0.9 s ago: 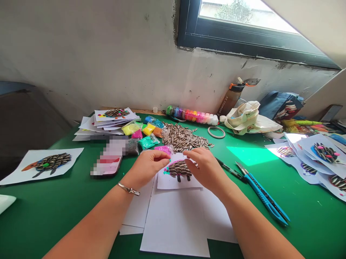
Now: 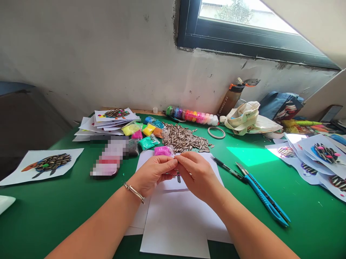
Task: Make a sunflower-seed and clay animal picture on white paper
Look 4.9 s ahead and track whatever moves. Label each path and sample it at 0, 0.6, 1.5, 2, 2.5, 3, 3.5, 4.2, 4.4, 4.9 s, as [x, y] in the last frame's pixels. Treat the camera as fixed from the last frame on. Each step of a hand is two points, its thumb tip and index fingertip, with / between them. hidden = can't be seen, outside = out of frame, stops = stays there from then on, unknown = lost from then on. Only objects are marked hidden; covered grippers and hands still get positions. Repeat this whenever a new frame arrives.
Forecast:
left hand: [182, 161]/[178, 168] [180, 158]/[179, 164] [181, 160]/[181, 164] [181, 161]/[182, 165] [180, 158]/[181, 169] [177, 154]/[183, 168] [177, 154]/[185, 168] [174, 150]/[176, 159] [175, 152]/[176, 159] [178, 156]/[175, 169]
right hand: [180, 163]/[173, 166] [179, 165]/[169, 163] [178, 168]/[168, 161] [178, 169]/[169, 162] [178, 165]/[171, 160] [179, 164]/[171, 163] [179, 165]/[174, 164] [189, 163]/[183, 166] [188, 165]/[184, 167] [185, 167]/[181, 170]

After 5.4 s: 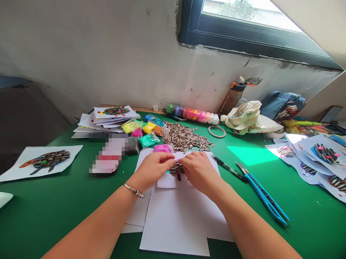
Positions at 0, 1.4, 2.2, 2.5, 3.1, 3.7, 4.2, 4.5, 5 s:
left hand: [178, 160]/[177, 163] [178, 167]/[179, 167] [172, 158]/[176, 160] [175, 162]/[179, 163] [174, 159]/[177, 163] [172, 158]/[176, 163] [172, 158]/[176, 163] [172, 158]/[176, 164] [175, 168]/[180, 167]
right hand: [186, 166]/[182, 169] [189, 161]/[188, 167] [190, 157]/[184, 159] [190, 164]/[182, 168] [187, 179]/[183, 182] [188, 177]/[188, 182] [189, 180]/[187, 185] [187, 176]/[188, 181] [193, 177]/[192, 183]

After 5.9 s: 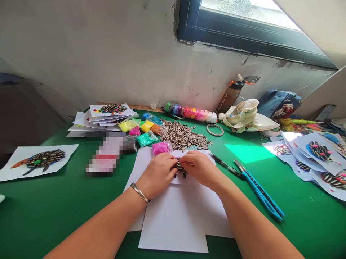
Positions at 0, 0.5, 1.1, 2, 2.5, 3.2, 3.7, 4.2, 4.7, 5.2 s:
bag of pink clay: [161, 148] [161, 148] [161, 148] [161, 148] [161, 148] [164, 146] [171, 148] [171, 150] [168, 149] [160, 146]
left hand: [175, 168]/[179, 169] [174, 167]/[178, 170] [174, 166]/[178, 170] [170, 160]/[176, 162] [164, 155]/[171, 153] [159, 150]/[162, 143] [168, 151]/[170, 147] [169, 151]/[172, 151] [172, 152]/[171, 154] [161, 149]/[161, 146]
right hand: [185, 163]/[184, 171] [183, 163]/[179, 165] [179, 161]/[182, 170] [188, 161]/[181, 166] unknown

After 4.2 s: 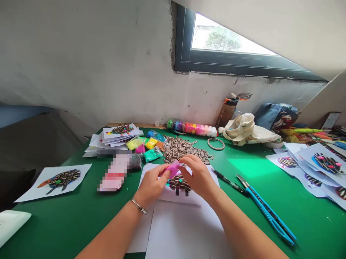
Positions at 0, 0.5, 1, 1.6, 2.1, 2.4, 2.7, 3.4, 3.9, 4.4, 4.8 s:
bag of pink clay: [172, 169] [170, 168] [164, 165] [157, 164] stops
bag of yellow clay: [151, 143] [151, 143] [151, 143] [147, 146] [148, 147] [149, 145] [155, 142] [170, 172] [171, 169] [170, 172] [172, 170]
left hand: [172, 169]/[175, 168] [174, 170]/[174, 171] [165, 167]/[165, 163] [159, 168]/[159, 162] [157, 169]/[160, 162] [158, 169]/[160, 161] [156, 161]/[153, 148] [176, 176]/[173, 163] [174, 172]/[176, 167] [176, 174]/[175, 168] [131, 161]/[136, 151]
right hand: [182, 167]/[178, 165] [179, 168]/[173, 166] [178, 162]/[176, 162] [147, 143]/[150, 139] [148, 150]/[147, 146] [149, 147]/[147, 143] [156, 142]/[151, 136] [177, 168]/[179, 172] [182, 164]/[183, 173] [179, 168]/[178, 170] [180, 167]/[180, 168]

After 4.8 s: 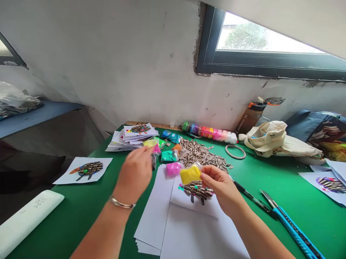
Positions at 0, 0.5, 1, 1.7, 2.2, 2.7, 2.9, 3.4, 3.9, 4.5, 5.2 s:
bag of yellow clay: [190, 174] [192, 174] [194, 173] [191, 180] [187, 183] [188, 180] [188, 180] [174, 165] [175, 159] [174, 171] [174, 171]
small piece of yellow clay: hidden hidden hidden hidden hidden [195, 183] [198, 184] [206, 172] hidden hidden hidden
left hand: [151, 160]/[155, 150] [130, 171]/[139, 164] [153, 169]/[161, 163] [200, 176]/[197, 184] [198, 183]/[193, 188] [196, 181]/[191, 187] [197, 180]/[191, 188] [176, 161]/[175, 161] [180, 170]/[180, 159] [201, 186]/[204, 191] [200, 180]/[200, 187]
right hand: [200, 173]/[198, 173] [202, 171]/[201, 173] [202, 171]/[201, 172] [196, 180]/[190, 175] [191, 186]/[196, 192] [192, 184]/[200, 190] [192, 186]/[202, 189] [208, 165]/[206, 174] [198, 174]/[202, 176] [195, 177]/[197, 186] [196, 179]/[192, 183]

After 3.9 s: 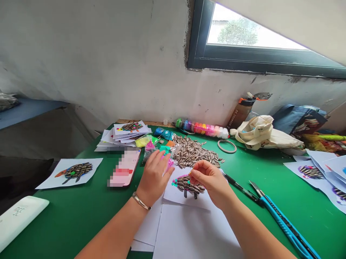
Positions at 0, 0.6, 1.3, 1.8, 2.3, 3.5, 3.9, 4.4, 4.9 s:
bag of yellow clay: [165, 157] [162, 169] [162, 169] [162, 169] [162, 169] [162, 169] [162, 169] [162, 169] hidden
left hand: [172, 167]/[172, 156] [193, 182]/[195, 186] [191, 176]/[192, 182] [190, 176]/[189, 186] [190, 179]/[189, 182] [186, 171]/[182, 180] [187, 173]/[184, 177] stops
right hand: [190, 170]/[194, 171] [186, 174]/[189, 182] [188, 175]/[184, 179] [188, 177]/[185, 184] [189, 178]/[187, 184] [192, 167]/[195, 175] [190, 170]/[188, 171] [190, 173]/[186, 173] [194, 169]/[191, 171]

